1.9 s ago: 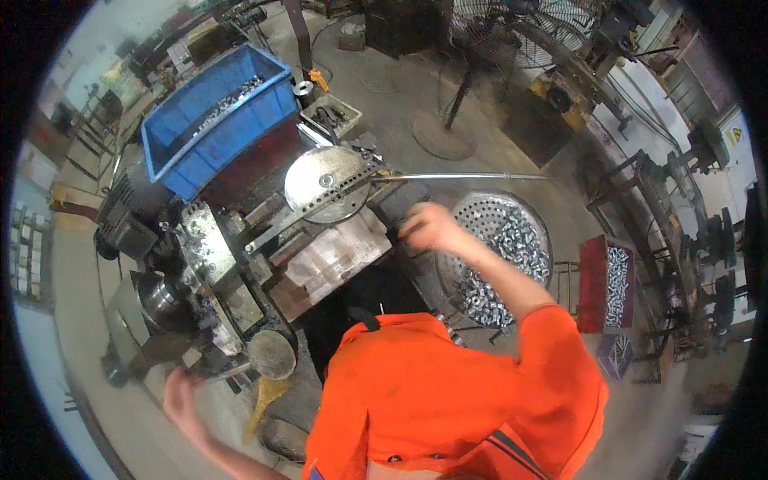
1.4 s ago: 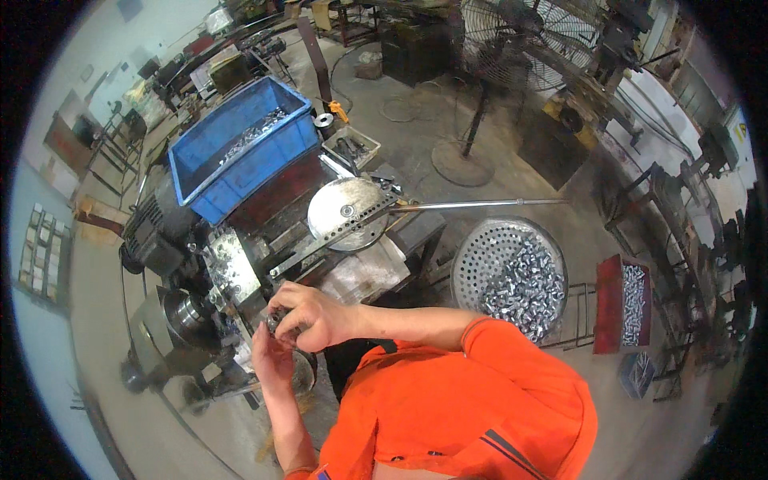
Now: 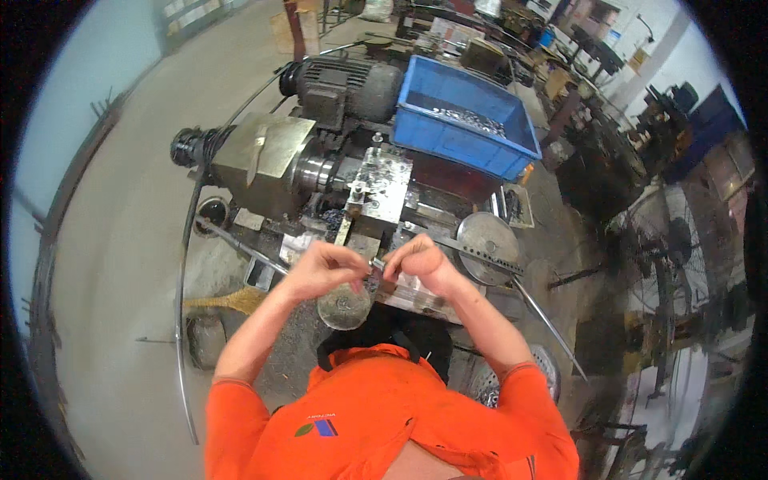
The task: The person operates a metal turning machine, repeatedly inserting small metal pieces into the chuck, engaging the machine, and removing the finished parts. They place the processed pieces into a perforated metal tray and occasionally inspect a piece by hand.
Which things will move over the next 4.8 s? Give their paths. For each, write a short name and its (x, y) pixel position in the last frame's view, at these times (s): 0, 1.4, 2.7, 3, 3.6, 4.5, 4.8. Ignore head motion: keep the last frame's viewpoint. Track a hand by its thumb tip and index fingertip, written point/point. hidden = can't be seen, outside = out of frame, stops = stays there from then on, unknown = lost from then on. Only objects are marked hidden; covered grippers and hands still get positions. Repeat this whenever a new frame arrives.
long curved steel clamping lever: (182, 270) (145, 245) (165, 229) stops
chrome feed lever on large disc: (548, 324) hidden (546, 323) (535, 335) (490, 340) (549, 318) (551, 332)
small shiny metal piece: (377, 264) (341, 179) stops
left hand: (359, 274)/(366, 272) (132, 272)/(132, 273) (241, 271)/(241, 266) (217, 238)/(218, 241) (229, 227)/(230, 233) (222, 244)/(224, 251) (258, 269)/(246, 271)
right hand: (402, 267)/(388, 274) (349, 186)/(356, 184) (537, 313)/(544, 301) (538, 354)/(544, 351) (481, 377)/(480, 378) (525, 325)/(546, 307) (498, 347)/(506, 331)

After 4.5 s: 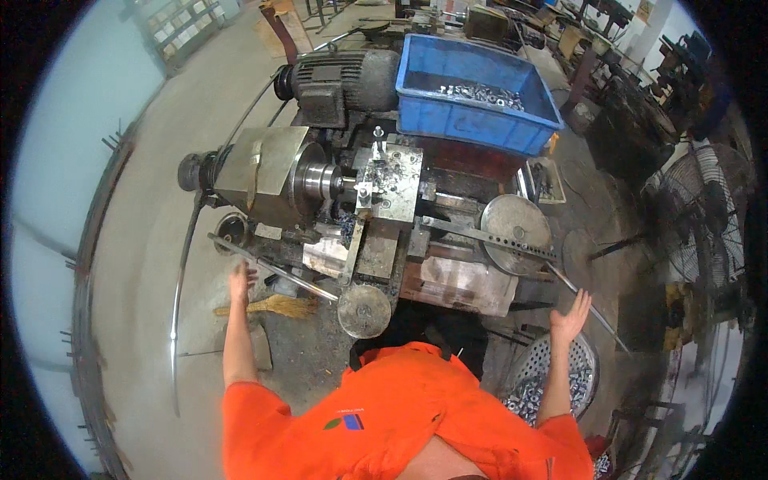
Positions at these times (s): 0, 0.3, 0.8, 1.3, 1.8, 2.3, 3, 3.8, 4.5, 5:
long curved steel clamping lever: (184, 262) (184, 262) (184, 262) (186, 257) (187, 263) (204, 266) (212, 244) stops
small shiny metal piece: (337, 184) (337, 184) (337, 184) (337, 184) (336, 181) (376, 148) hidden hidden hidden hidden
left hand: (246, 260)/(251, 266) (287, 277)/(277, 281) (290, 289)/(279, 282) (188, 271)/(188, 263) (187, 299)/(181, 310) (221, 316)/(215, 313) (206, 284)/(208, 279) (199, 274)/(201, 274) stops
right hand: (562, 310)/(583, 289) (534, 336)/(542, 318) (530, 315)/(532, 300) (404, 200)/(392, 182) (344, 196)/(349, 187) (382, 165)/(390, 156) (565, 273)/(567, 261) (562, 381)/(567, 382) (568, 378)/(569, 376) (559, 376)/(561, 369)

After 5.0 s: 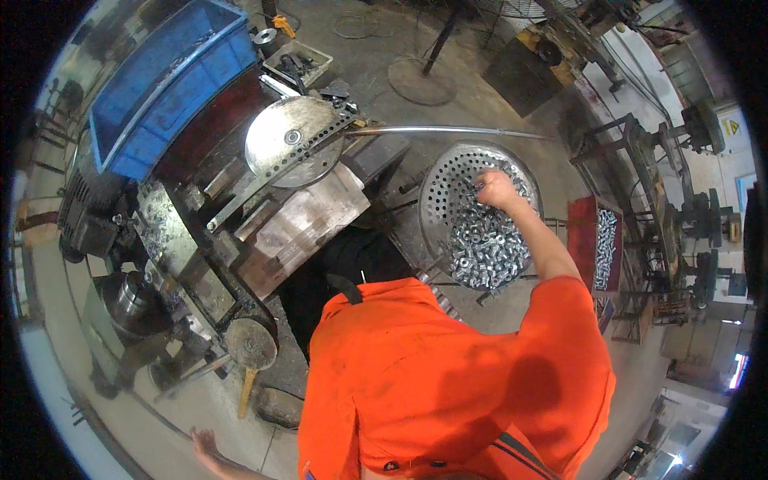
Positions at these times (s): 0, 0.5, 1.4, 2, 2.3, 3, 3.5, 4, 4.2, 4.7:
long curved steel clamping lever: (156, 414) (156, 414) (171, 428) (183, 454) (169, 440) (166, 430) stops
chrome feed lever on large disc: (446, 130) (446, 130) (446, 130) (446, 130) (446, 130) (434, 124) (411, 181) (402, 197) (405, 196) (438, 118)
small shiny metal piece: (476, 182) (381, 203) (145, 276) (142, 277) stops
left hand: (191, 430)/(192, 426) (197, 432)/(199, 428) (231, 438)/(228, 444) (211, 468)/(211, 470) (196, 457)/(191, 455) (218, 371)/(209, 371) (173, 378)/(177, 376) (173, 376)/(178, 374) (174, 377)/(186, 378) (177, 386)/(186, 378)
right hand: (482, 195)/(478, 187) (468, 182)/(473, 182) (160, 274)/(159, 269) (149, 276)/(151, 264) (160, 276)/(154, 270) (440, 131)/(436, 116) (450, 217)/(453, 212) (441, 238)/(439, 233) (444, 236)/(441, 228) (449, 128)/(451, 104)

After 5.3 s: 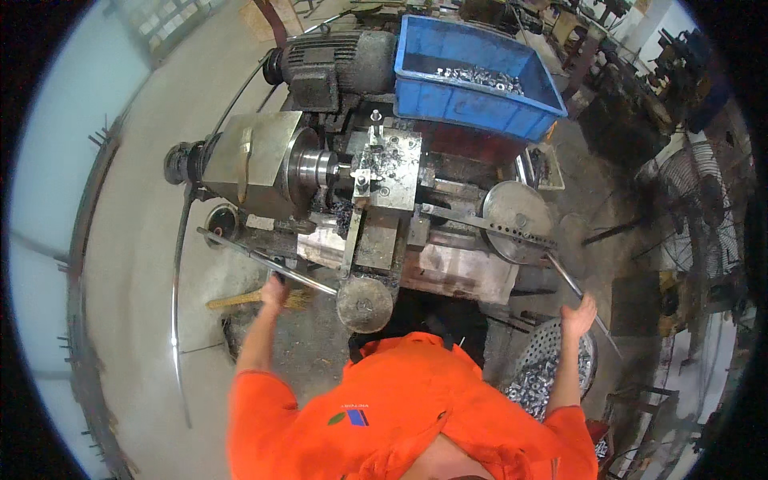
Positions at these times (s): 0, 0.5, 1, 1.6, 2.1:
long curved steel clamping lever: (179, 252) (179, 252) (174, 279) (199, 266) (196, 237)
chrome feed lever on large disc: (581, 296) (590, 310) stops
left hand: (285, 281)/(276, 279) (243, 265)/(236, 259) (175, 303)/(171, 307) (212, 306)/(203, 310) (206, 282)/(205, 283)
right hand: (568, 308)/(586, 292) (514, 229)/(513, 203) (343, 187)/(343, 180) (341, 183)/(347, 174) (438, 117)/(435, 82)

